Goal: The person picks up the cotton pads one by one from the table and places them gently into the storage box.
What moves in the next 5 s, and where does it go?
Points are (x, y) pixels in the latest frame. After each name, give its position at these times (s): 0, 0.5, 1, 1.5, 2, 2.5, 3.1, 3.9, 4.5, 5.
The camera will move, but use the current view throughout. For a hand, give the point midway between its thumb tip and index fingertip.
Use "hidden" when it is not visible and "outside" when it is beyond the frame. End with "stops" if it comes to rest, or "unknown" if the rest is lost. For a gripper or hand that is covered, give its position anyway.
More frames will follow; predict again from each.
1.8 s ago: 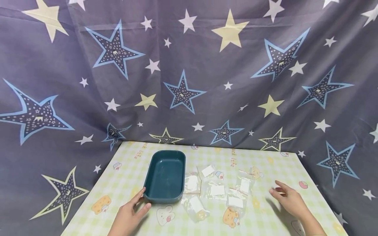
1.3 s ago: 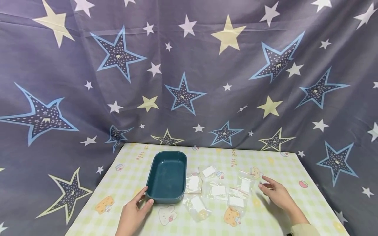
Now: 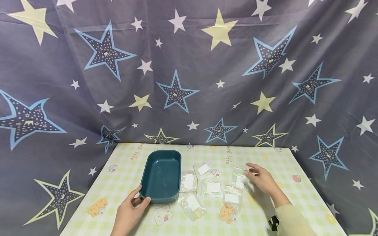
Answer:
cotton pad in clear zip bag: (240, 180) (240, 180) (240, 182) (242, 181) (243, 182) (241, 182) (241, 182) (249, 164) (241, 158) (218, 156)
right hand: (240, 167) (235, 167) (236, 172) (240, 173) (241, 170) (243, 169) (240, 175) (249, 164) (241, 160) (220, 158)

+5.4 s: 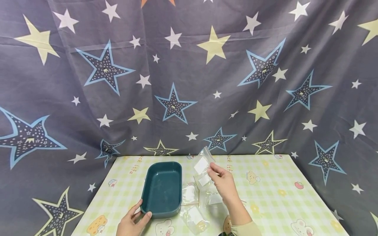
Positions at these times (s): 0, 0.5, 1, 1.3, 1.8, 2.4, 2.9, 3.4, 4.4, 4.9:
cotton pad in clear zip bag: (203, 163) (182, 169) (171, 180) (169, 187) (167, 190) stops
cotton pad in clear zip bag: (204, 180) (204, 180) (204, 180) (204, 180) (204, 180) (204, 180) (204, 180) (204, 180) (210, 177) (218, 174)
right hand: (204, 166) (184, 170) (172, 183) (168, 189) (164, 192) (176, 194) (218, 188) (220, 181) (212, 175) (220, 172)

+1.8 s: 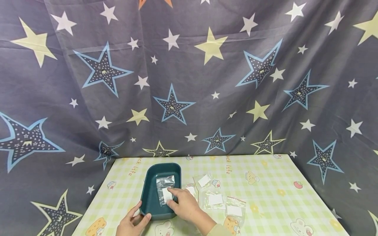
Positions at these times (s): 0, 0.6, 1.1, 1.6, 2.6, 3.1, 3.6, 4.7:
cotton pad in clear zip bag: (204, 181) (204, 181) (204, 181) (204, 181) (210, 178) (217, 174) (215, 167) (167, 174)
right hand: (163, 193) (175, 195) (217, 189) (219, 181) (211, 176) (220, 172) (217, 165) (170, 172)

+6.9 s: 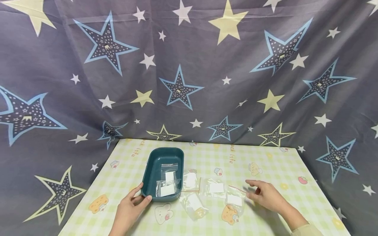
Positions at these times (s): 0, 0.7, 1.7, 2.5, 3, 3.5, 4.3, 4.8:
cotton pad in clear zip bag: (234, 199) (234, 199) (240, 188) (250, 178) (252, 165) (243, 160) (206, 158) (190, 157)
right hand: (239, 187) (228, 203) (240, 193) (245, 182) (246, 172) (236, 164) (197, 165) (181, 167)

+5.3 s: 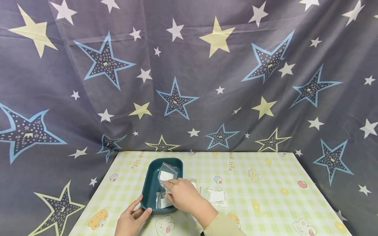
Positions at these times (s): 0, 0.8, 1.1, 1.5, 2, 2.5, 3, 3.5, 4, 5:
cotton pad in clear zip bag: (167, 175) (157, 200) stops
right hand: (161, 187) (156, 197) (166, 194) (189, 189) (217, 190) (218, 198) (215, 202) (217, 201) (218, 201) (218, 197)

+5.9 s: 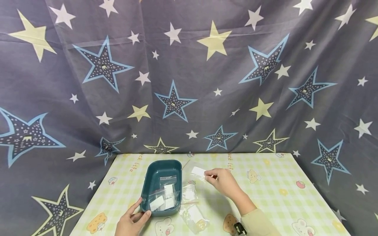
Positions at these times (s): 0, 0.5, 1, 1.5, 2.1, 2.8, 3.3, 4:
cotton pad in clear zip bag: (197, 171) (175, 172) (167, 173) (165, 171) (165, 179) stops
right hand: (200, 175) (178, 177) (169, 179) (166, 178) (175, 178) (216, 185) (208, 209) (195, 217)

